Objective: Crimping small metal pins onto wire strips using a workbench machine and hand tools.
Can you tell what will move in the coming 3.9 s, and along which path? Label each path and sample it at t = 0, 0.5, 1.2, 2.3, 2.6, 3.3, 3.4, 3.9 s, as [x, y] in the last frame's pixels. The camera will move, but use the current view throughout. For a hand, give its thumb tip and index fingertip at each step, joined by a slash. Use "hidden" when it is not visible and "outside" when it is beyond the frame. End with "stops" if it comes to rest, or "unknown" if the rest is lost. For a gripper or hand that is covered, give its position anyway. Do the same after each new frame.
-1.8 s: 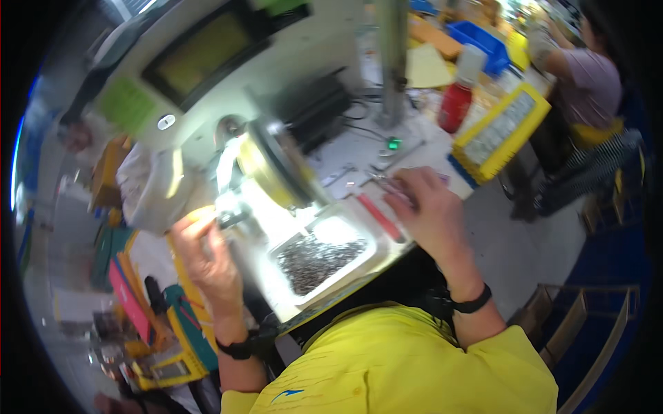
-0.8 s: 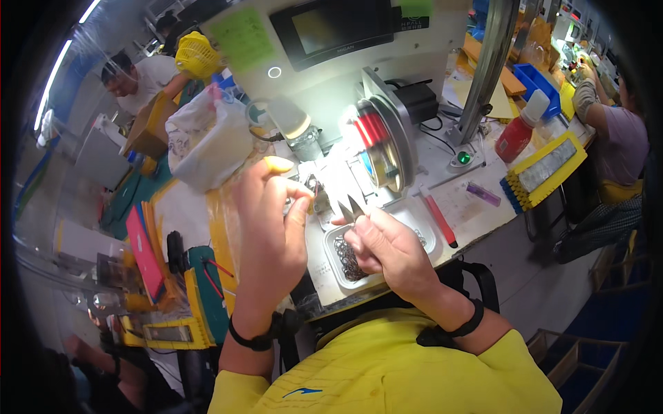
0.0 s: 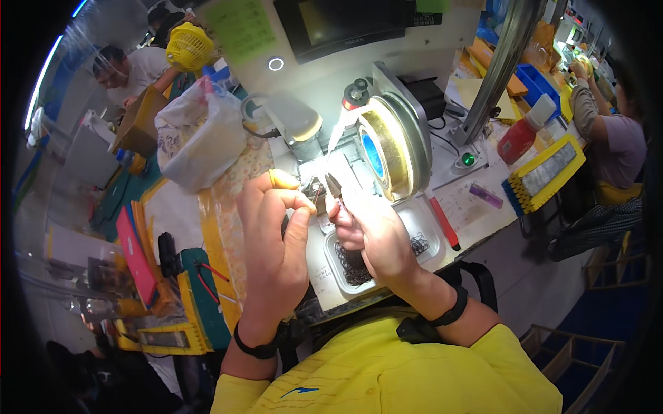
metal thread snips: [335, 190] [437, 199] [463, 201] [463, 201] [463, 201] [463, 201] [463, 201] hidden
white needle-tip glue bottle: [541, 111] [541, 111] [541, 111] [541, 111] [541, 111] [582, 117] [584, 134] [412, 125]
left hand: [304, 211]/[303, 208] [254, 255]/[250, 249] [274, 200]/[270, 190] [319, 219]/[321, 214] [326, 218]/[326, 214] [311, 187]/[312, 183] [323, 185]/[322, 182] [321, 186]/[321, 186]
right hand: [348, 195]/[332, 213] [424, 226]/[414, 229] [345, 215]/[337, 208] [350, 206]/[342, 197] [353, 209]/[343, 199] [583, 116]/[577, 110] [588, 129]/[576, 116] [381, 129]/[400, 109]

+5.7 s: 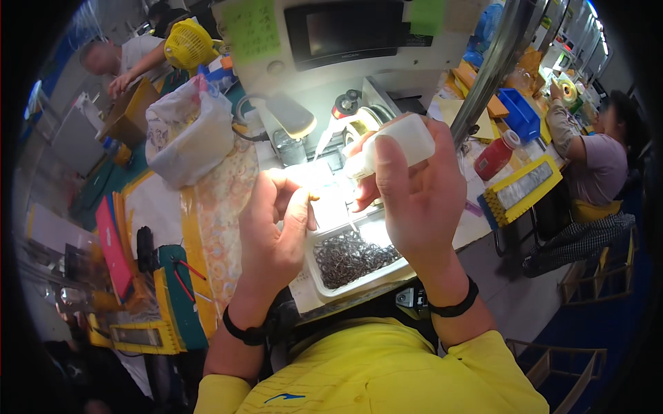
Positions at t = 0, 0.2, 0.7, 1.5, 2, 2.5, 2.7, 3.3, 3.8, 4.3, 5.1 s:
white needle-tip glue bottle: [399, 145] [391, 144] [480, 152] [515, 130] stops
red utility knife: [425, 231] [425, 231] [425, 231] [425, 231] [411, 214] [472, 226] [404, 246] [387, 229] [462, 224] [421, 223] [421, 223]
left hand: [303, 193]/[303, 190] [301, 193]/[301, 190] [307, 192]/[307, 189] [284, 206]/[289, 199] [297, 202]/[299, 201] [303, 199]/[303, 193] [300, 202]/[301, 195] [302, 207]/[306, 198] [306, 209]/[305, 202] [307, 212]/[307, 204] [312, 210]/[317, 204]
right hand: [378, 146]/[387, 132] [364, 147]/[381, 128] [501, 142]/[477, 125] [514, 128]/[519, 125] [415, 219]/[418, 204] [454, 221]/[441, 204] [367, 240]/[360, 217] [339, 219]/[346, 200] [435, 210]/[437, 196] [367, 241]/[360, 224] [416, 183]/[420, 164]

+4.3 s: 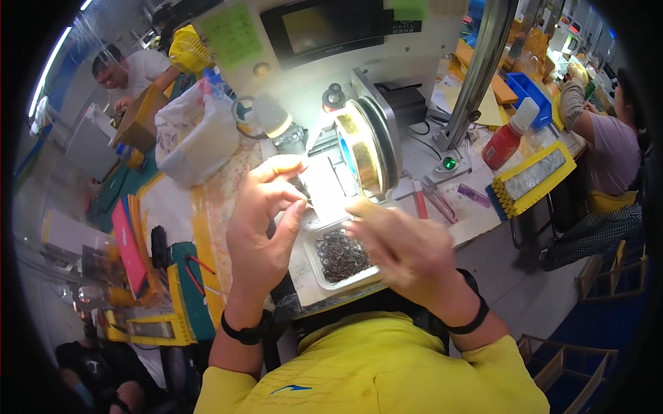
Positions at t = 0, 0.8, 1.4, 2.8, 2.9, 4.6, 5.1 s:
left hand: [303, 206]/[301, 198] [308, 204]/[310, 198] [311, 184]/[305, 174] [283, 281]/[287, 280] [282, 281]/[285, 280] unknown
right hand: [363, 234]/[354, 217] [409, 174]/[413, 154] [415, 140]/[415, 126] [529, 203]/[530, 201] [536, 203]/[537, 199] [220, 405]/[223, 408] unknown

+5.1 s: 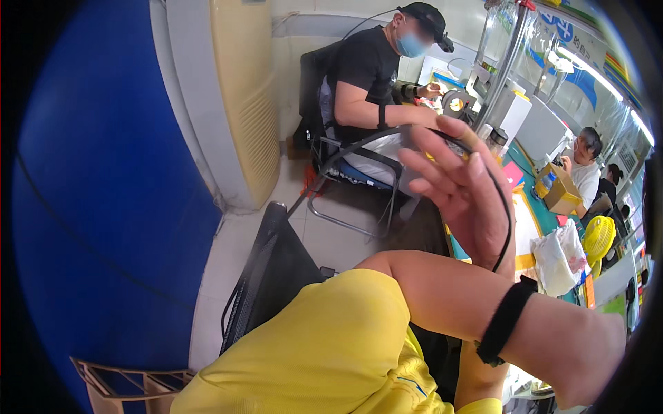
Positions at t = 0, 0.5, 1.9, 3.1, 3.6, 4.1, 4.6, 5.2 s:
thin black cable: [440, 135] [410, 217] hidden hidden hidden hidden hidden hidden
right hand: [477, 149]/[434, 120] [392, 197]/[382, 197] [496, 407]/[499, 405] [487, 412]/[491, 412] [486, 406]/[489, 408] [506, 392]/[505, 393] [497, 409]/[496, 405] [498, 405]/[501, 402]

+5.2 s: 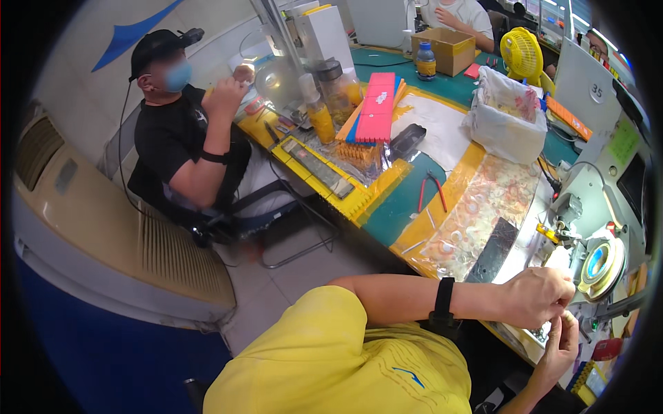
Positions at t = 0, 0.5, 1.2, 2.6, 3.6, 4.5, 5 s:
left hand: [556, 310]/[553, 305] [552, 312]/[555, 299] [546, 280]/[548, 277] [525, 239]/[530, 229] [536, 310]/[532, 311] [523, 328]/[522, 323] [555, 321]/[558, 320]
right hand: [559, 319]/[561, 311] [562, 316]/[558, 313] [551, 292]/[547, 286] [572, 244]/[572, 240] unknown

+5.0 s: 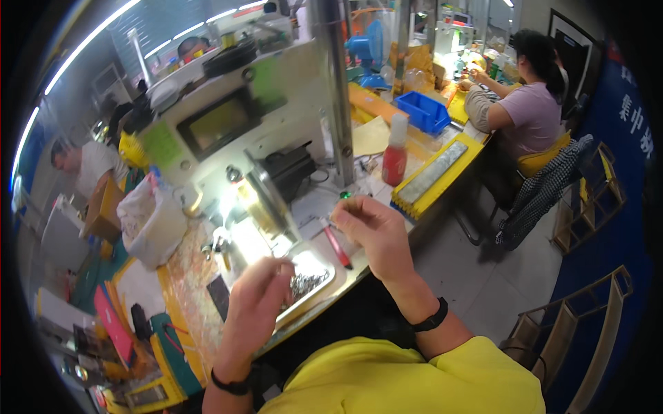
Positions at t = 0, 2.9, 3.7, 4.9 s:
left hand: [293, 278]/[296, 272] [218, 297]/[217, 273] unknown
right hand: [338, 215]/[336, 213] [378, 177]/[381, 177] [420, 155]/[423, 150] [320, 186]/[326, 182]

